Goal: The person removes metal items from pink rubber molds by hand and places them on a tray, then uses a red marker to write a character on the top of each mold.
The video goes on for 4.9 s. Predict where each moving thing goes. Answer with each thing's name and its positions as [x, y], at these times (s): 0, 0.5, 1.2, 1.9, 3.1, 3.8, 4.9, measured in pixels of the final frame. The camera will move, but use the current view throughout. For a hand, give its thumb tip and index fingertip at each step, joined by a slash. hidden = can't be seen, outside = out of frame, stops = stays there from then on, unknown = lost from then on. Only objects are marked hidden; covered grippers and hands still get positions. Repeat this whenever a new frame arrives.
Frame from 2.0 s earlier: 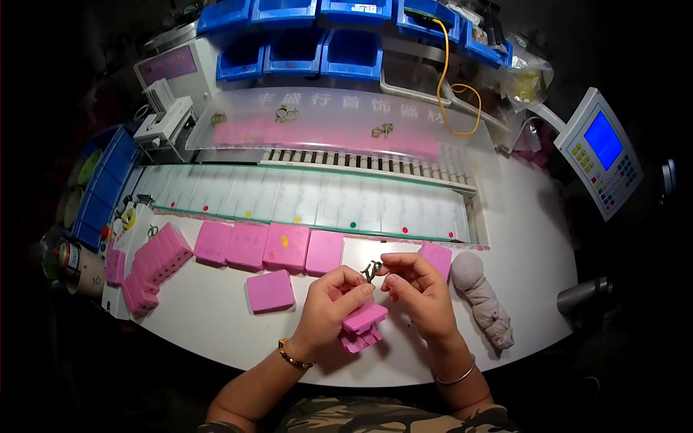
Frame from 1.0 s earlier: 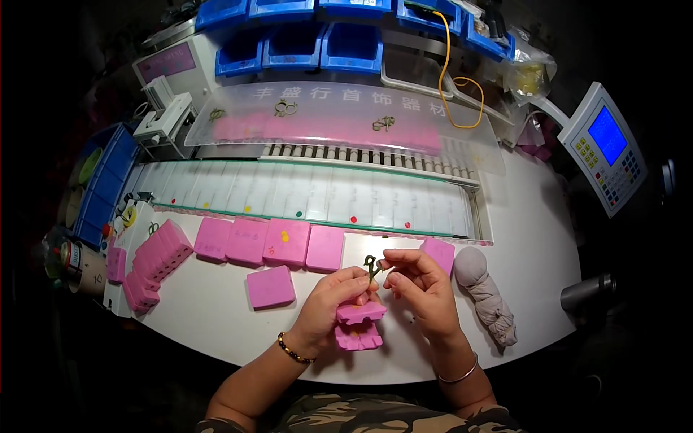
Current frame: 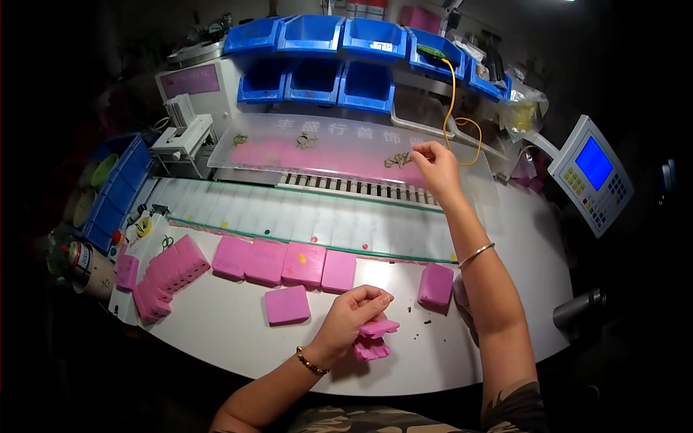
pink rubber mold: [375, 337] [373, 319] [381, 307] [393, 313] [409, 311] [467, 271] [460, 286]
pink rubber mold: [339, 272] [339, 272] [339, 272] [339, 272] [339, 272] [343, 270] [396, 322]
knotted grey cloth pouch: [462, 298] [462, 298] [462, 298] [434, 309] [492, 312] stops
left hand: [385, 298]/[390, 300] [357, 276]/[369, 284] [366, 261]/[385, 282] [375, 271]/[392, 278] [397, 293]/[402, 296] [355, 282]/[338, 257] [399, 350]/[404, 284]
right hand: [412, 154]/[416, 151] [392, 342]/[385, 316] [420, 335]/[414, 317] [464, 321]/[459, 297] [427, 317]/[431, 290] [455, 278]/[466, 269] [399, 346]/[409, 297]

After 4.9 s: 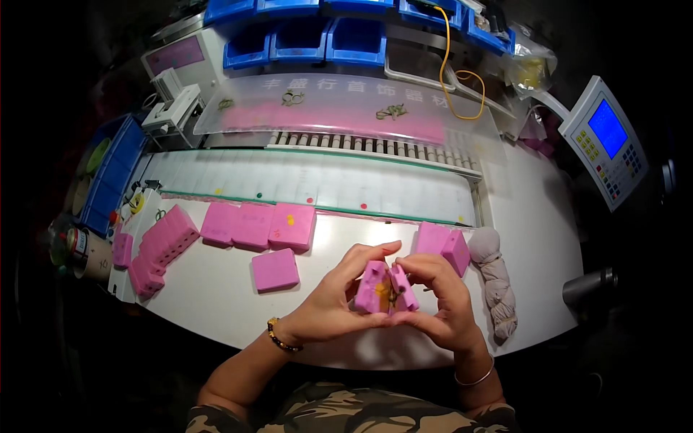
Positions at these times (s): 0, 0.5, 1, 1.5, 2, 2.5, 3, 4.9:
pink rubber mold: [386, 290] [397, 280] [364, 289] [370, 291] [365, 306] [378, 319] [372, 316] [375, 325]
small dark green ring casting: [393, 292] [381, 282] [368, 271] [367, 288] [414, 267] [398, 279] [397, 277] [388, 268]
left hand: [392, 322]/[398, 247] [409, 309]/[386, 265] [355, 236]/[380, 260] [359, 240]/[363, 266] [352, 240]/[384, 268] [392, 294]/[397, 292] [385, 288]/[390, 282] [387, 278]/[389, 290]
right hand: [392, 317]/[402, 261] [415, 274]/[407, 247] [370, 305]/[385, 250] [385, 292]/[387, 281] [418, 282]/[427, 276] [405, 301]/[408, 293] [401, 296]/[404, 290] [404, 280]/[399, 265]

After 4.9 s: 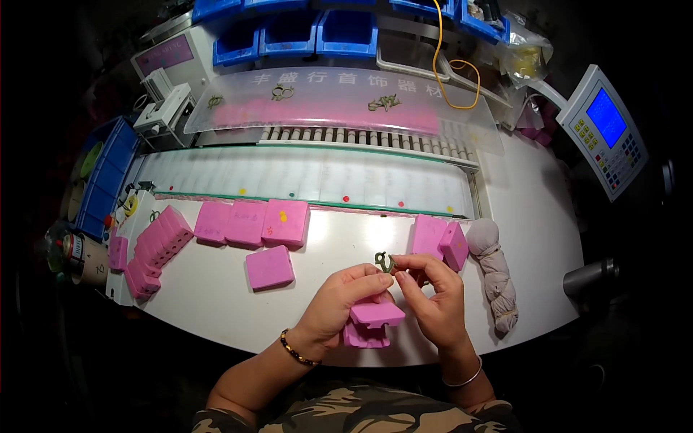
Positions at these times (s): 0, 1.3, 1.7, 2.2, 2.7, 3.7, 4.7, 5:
pink rubber mold: [371, 323] [378, 310] [376, 307] [374, 302] [376, 319] [374, 321] [363, 302] [351, 287]
small dark green ring casting: [384, 263] [391, 268] [392, 268] [389, 266] [389, 264] [392, 263] [392, 104] hidden
left hand: [383, 274]/[386, 286] [390, 283]/[382, 284] [387, 283]/[379, 281] [381, 278]/[376, 276] [388, 278]/[389, 283] [384, 274]/[392, 282] [369, 258]/[377, 260] [345, 241]/[354, 242]
right hand: [401, 275]/[395, 260] [401, 276]/[399, 255] [402, 276]/[399, 256] [407, 272]/[405, 253] [412, 269]/[407, 251] [414, 264]/[403, 246] [401, 88]/[403, 88] [412, 195]/[409, 186]

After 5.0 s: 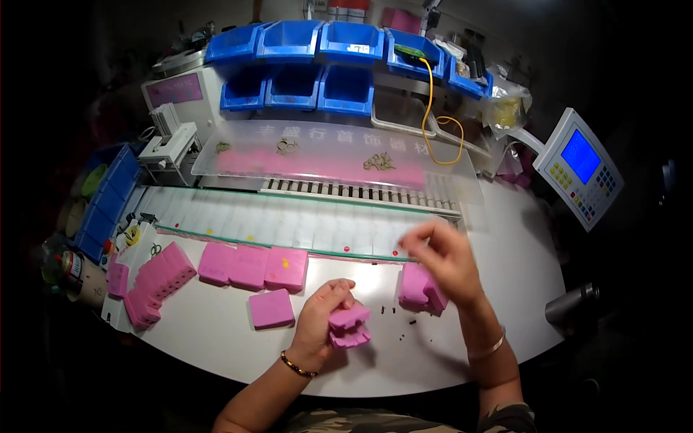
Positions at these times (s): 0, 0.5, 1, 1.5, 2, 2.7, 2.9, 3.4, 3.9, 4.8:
pink rubber mold: [350, 326] [379, 309] [378, 296] [380, 305] [378, 309] [373, 297] [383, 303] [397, 315] [405, 331] [407, 328]
pink rubber mold: [271, 309] [271, 309] [271, 309] [271, 309] [271, 309] [271, 309] [271, 309] [271, 309] [289, 311] [364, 313]
knotted grey cloth pouch: [479, 312] [479, 312] [479, 312] [477, 299] [451, 294] [480, 290] [486, 309] stops
left hand: [345, 285]/[352, 286] [351, 262]/[376, 286] [364, 253]/[385, 275] [363, 264]/[388, 286] [361, 271]/[377, 271] [350, 267]/[376, 277] [364, 279]/[379, 284] [384, 322]/[374, 295] [299, 331]/[285, 292] [357, 340]/[350, 279]
right hand: [405, 246]/[403, 238] [385, 330]/[382, 298] [389, 333]/[376, 311] [474, 309]/[478, 266] [458, 306]/[449, 277] [486, 300]/[490, 267] [458, 298]/[461, 271] [405, 317]/[415, 303] [417, 321]/[425, 309] [393, 320]/[379, 314]

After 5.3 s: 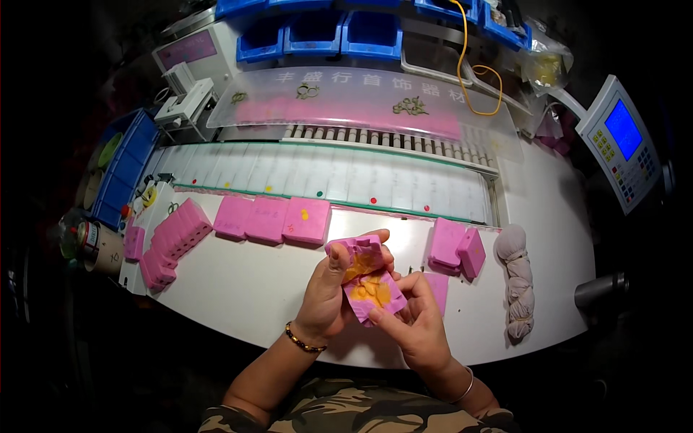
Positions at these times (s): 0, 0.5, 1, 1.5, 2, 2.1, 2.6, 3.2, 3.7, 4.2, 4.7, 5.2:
pink rubber mold: [366, 277] [371, 280] [376, 279] [387, 302] [378, 288] [379, 288] [386, 291] [382, 284] [379, 267] [398, 277] [411, 269] [423, 266]
knotted grey cloth pouch: [518, 281] [518, 281] [518, 281] [518, 281] [518, 281] [516, 270] [546, 255] [419, 308] [515, 260] [523, 281] stops
left hand: [327, 245]/[381, 237] [346, 226]/[391, 237] [369, 230]/[377, 238] [385, 244]/[399, 266] [366, 236]/[381, 253] [363, 234]/[380, 249] [379, 245]/[395, 254] [370, 246]/[379, 251] [353, 229]/[381, 245] [381, 245]/[397, 254] [405, 285]/[408, 255] [392, 274]/[385, 234]
right hand: [372, 313]/[387, 289] [368, 319]/[376, 295] [400, 307]/[406, 290] [411, 278]/[402, 273] [486, 256]/[509, 228] [509, 267]/[528, 238] [535, 289]/[571, 241] [426, 323]/[397, 306] [518, 272]/[520, 242] [408, 270]/[410, 249] [415, 278]/[434, 250] [428, 278]/[447, 260]

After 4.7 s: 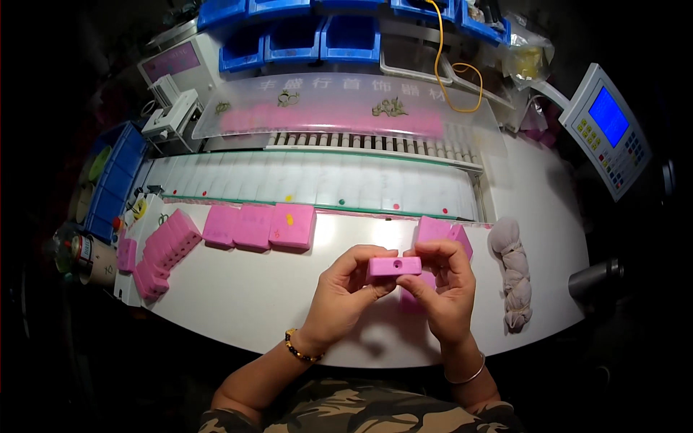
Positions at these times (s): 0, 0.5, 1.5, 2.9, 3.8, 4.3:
pink rubber mold: [394, 268] [407, 264] [341, 326] [339, 329] [351, 305] [385, 266]
pink rubber mold: [127, 254] [127, 254] [127, 238] [339, 287] [218, 155] [218, 155]
left hand: [390, 285]/[391, 255] [377, 274]/[368, 236] [152, 248]/[123, 217] [369, 299]/[348, 260] [271, 192]/[258, 177] [382, 296]/[367, 251]
right hand: [398, 278]/[416, 248] [413, 276]/[431, 257] [346, 324]/[352, 305] [357, 295]/[366, 261] [348, 326]/[346, 279] [376, 292]/[377, 245]

